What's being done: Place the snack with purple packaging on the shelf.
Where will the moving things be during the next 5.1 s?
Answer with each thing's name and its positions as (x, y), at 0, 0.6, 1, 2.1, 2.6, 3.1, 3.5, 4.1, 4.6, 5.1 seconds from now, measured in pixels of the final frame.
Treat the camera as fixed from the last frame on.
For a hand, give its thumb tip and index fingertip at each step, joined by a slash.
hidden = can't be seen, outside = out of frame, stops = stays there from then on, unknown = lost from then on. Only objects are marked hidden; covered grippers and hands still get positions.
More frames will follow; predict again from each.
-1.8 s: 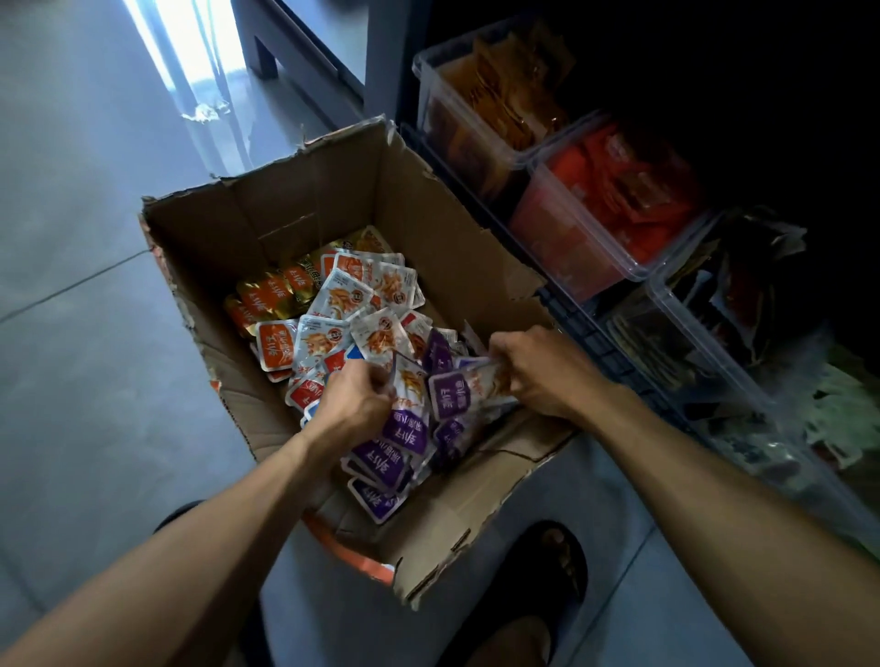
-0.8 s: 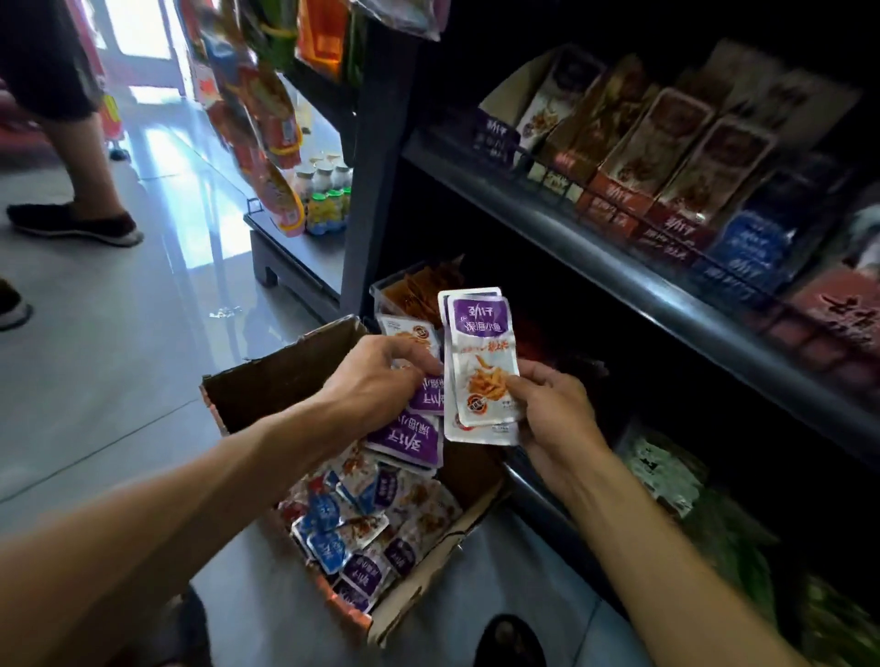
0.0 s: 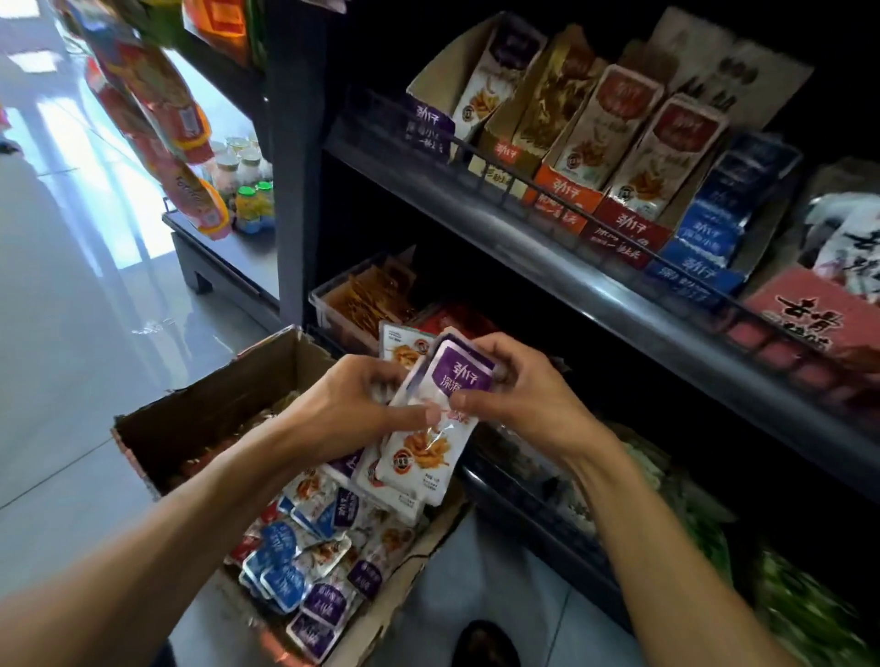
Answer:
bunch of purple and white snack packets: (435, 419) (434, 362) (427, 327) (542, 7) (492, 38) (485, 88) (484, 84) (484, 82) (476, 48) (466, 27)
bunch of purple and white snack packets: (385, 413) (386, 388) (381, 380) (408, 165) (386, 115) (398, 129) (392, 128) (383, 118) (391, 120) (414, 164)
left hand: (440, 414)/(433, 398) (427, 392)/(427, 352) (423, 341)/(416, 319) (417, 176)/(442, 70) (403, 117)/(408, 51) (420, 133)/(435, 100) (411, 132)/(417, 118) (406, 124)/(412, 98) (423, 126)/(431, 80) (442, 143)/(442, 118)
right hand: (452, 404)/(456, 359) (443, 361)/(449, 305) (445, 317)/(442, 296) outside (500, 11)/outside (492, 70)/(506, 28) (492, 64)/(498, 25) (491, 70)/(504, 27) (488, 13)/outside (467, 91)/(472, 68)

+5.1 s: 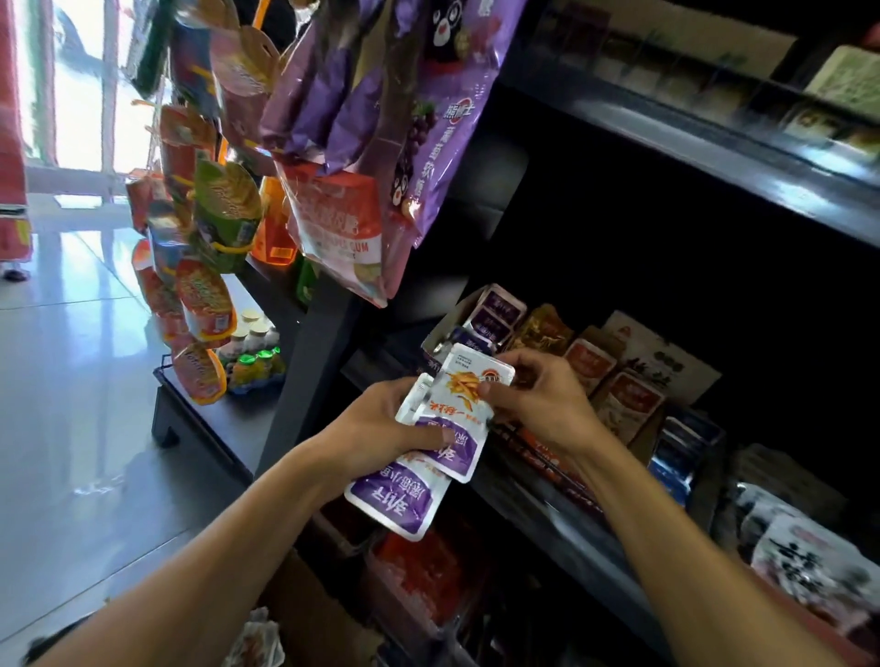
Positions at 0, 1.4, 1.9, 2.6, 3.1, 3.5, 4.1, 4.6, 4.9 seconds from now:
bunch of purple and white snack packets: (429, 440) (480, 424) (514, 314) (468, 342) (459, 349) (459, 349) (476, 340) (461, 349) (457, 346)
left hand: (456, 436)/(456, 408) (461, 436)/(447, 411) (437, 343)/(423, 316) (433, 347)/(440, 346) (437, 346)/(448, 337) stops
right hand: (476, 386)/(481, 372) (488, 418)/(497, 396) (513, 315)/(532, 304) (472, 342)/(485, 313) (450, 374)/(474, 337) (447, 377)/(468, 348) (477, 346)/(492, 318) (454, 361)/(466, 344) (448, 374)/(461, 361)

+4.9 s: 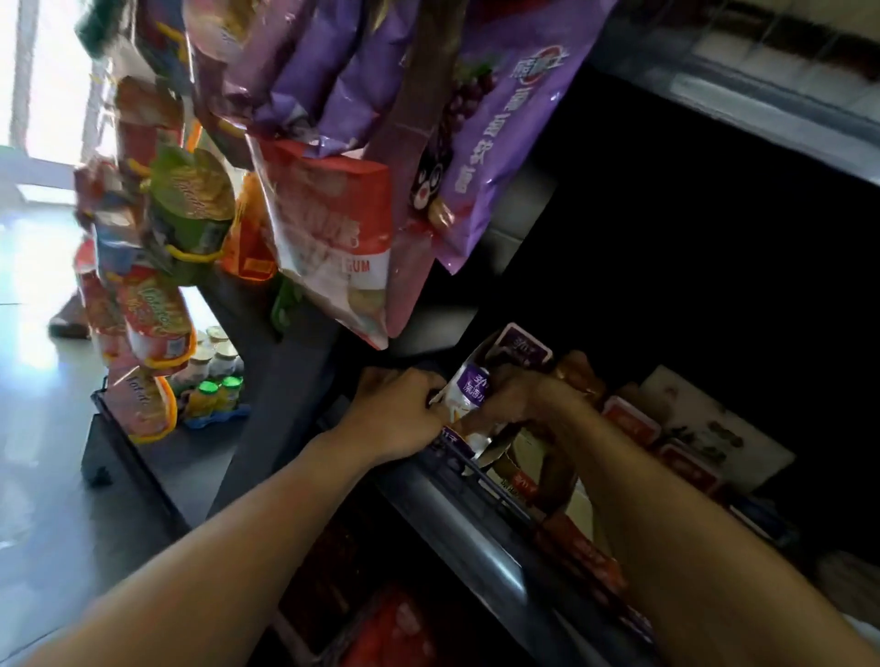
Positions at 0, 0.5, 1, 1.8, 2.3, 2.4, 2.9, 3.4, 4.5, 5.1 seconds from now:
bunch of purple and white snack packets: (466, 396) (467, 395) (467, 397) (478, 395) (477, 396) (480, 394) (480, 404) (488, 411) stops
left hand: (448, 395)/(452, 388) (451, 399)/(453, 393) (448, 395)/(449, 374) (447, 393)/(449, 399) (444, 397)/(450, 403) (446, 398)/(452, 404) (461, 400)/(458, 381) (443, 513)/(442, 474) outside outside
right hand: (455, 432)/(470, 415) (465, 439)/(466, 417) (463, 439)/(474, 425) (453, 428)/(481, 386) (472, 408)/(506, 362) (482, 403)/(514, 357) (483, 412)/(513, 361) (471, 442)/(497, 388) outside outside

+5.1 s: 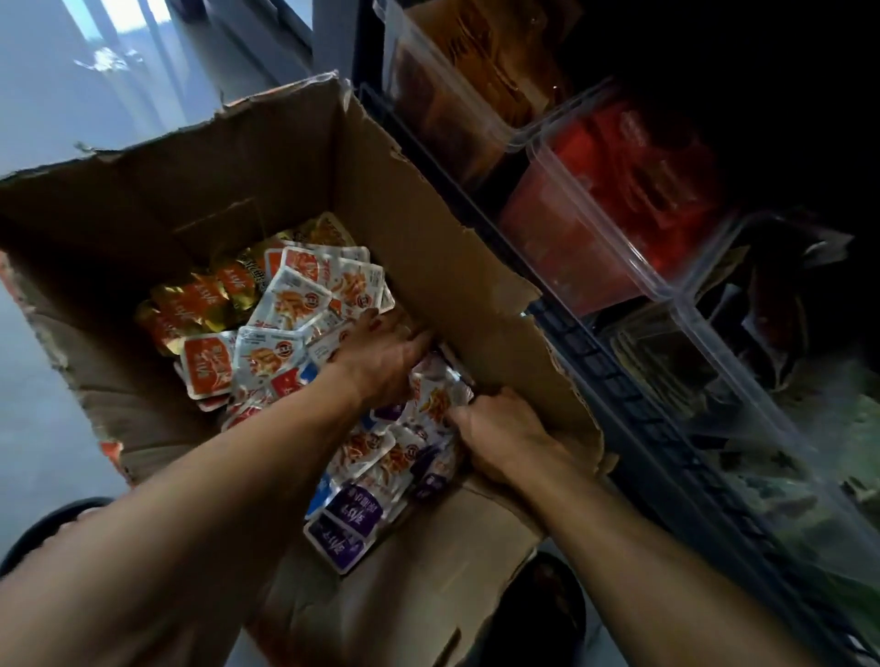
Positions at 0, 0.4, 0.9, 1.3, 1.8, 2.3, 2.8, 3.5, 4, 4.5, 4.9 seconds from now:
bunch of purple and white snack packets: (437, 402) (448, 422) (491, 365) hidden hidden hidden hidden hidden hidden hidden hidden
bunch of purple and white snack packets: (418, 373) (431, 368) (391, 302) (676, 164) hidden hidden hidden hidden hidden hidden hidden
left hand: (417, 387)/(437, 323) (419, 376)/(415, 360) (351, 303)/(386, 310) (823, 48)/(797, 99) unknown
right hand: (467, 421)/(456, 419) (475, 421)/(473, 400) (505, 390)/(494, 360) (772, 178)/(745, 110) unknown

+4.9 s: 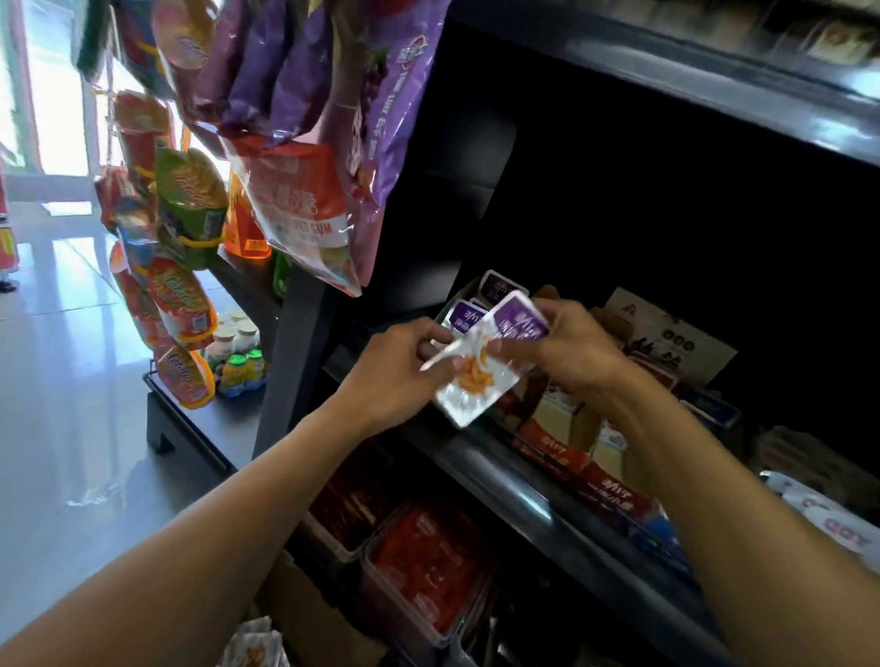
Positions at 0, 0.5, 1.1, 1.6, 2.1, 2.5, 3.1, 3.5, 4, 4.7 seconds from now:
bunch of purple and white snack packets: (483, 358) (464, 340) stops
left hand: (462, 361)/(455, 348) (423, 338)/(424, 339) (434, 331)/(433, 336) (439, 342)/(437, 343) (435, 337)/(429, 329) (442, 376)/(438, 362) outside outside outside outside
right hand: (488, 350)/(495, 333) (469, 331)/(472, 314) (449, 362)/(475, 304) (454, 361)/(478, 294) (448, 364)/(484, 292) (463, 358)/(485, 305) (347, 634)/(368, 547) outside outside outside

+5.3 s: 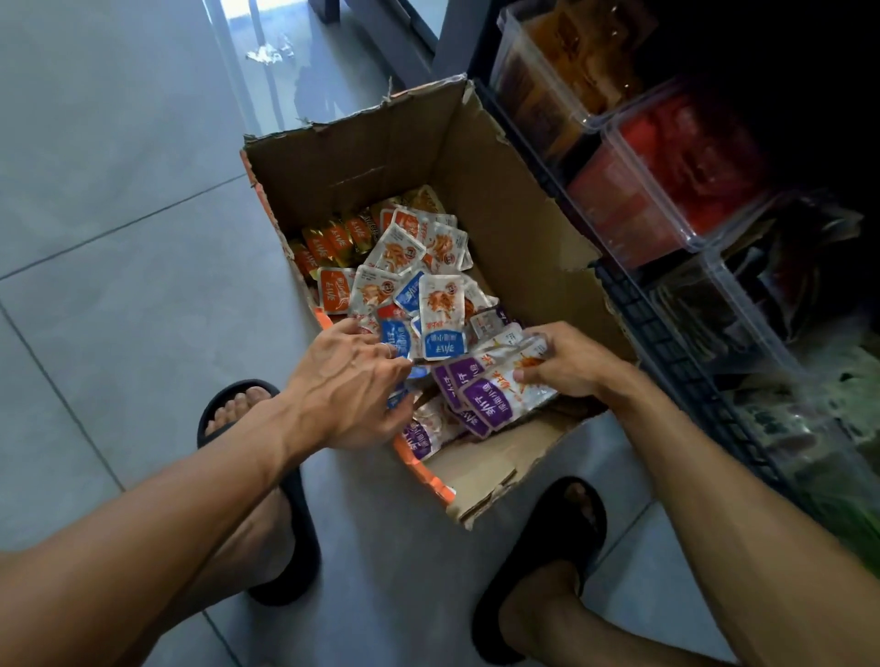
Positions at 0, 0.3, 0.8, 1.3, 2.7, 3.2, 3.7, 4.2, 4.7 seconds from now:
bunch of purple and white snack packets: (506, 385) (535, 351) (697, 307) outside hidden outside outside outside outside
bunch of purple and white snack packets: (467, 370) (469, 322) (533, 316) outside hidden outside outside hidden hidden
left hand: (418, 391)/(393, 384) (495, 372)/(459, 291) (611, 288)/(601, 220) outside unknown
right hand: (516, 374)/(505, 361) (541, 352)/(524, 333) (651, 329)/(637, 270) outside unknown

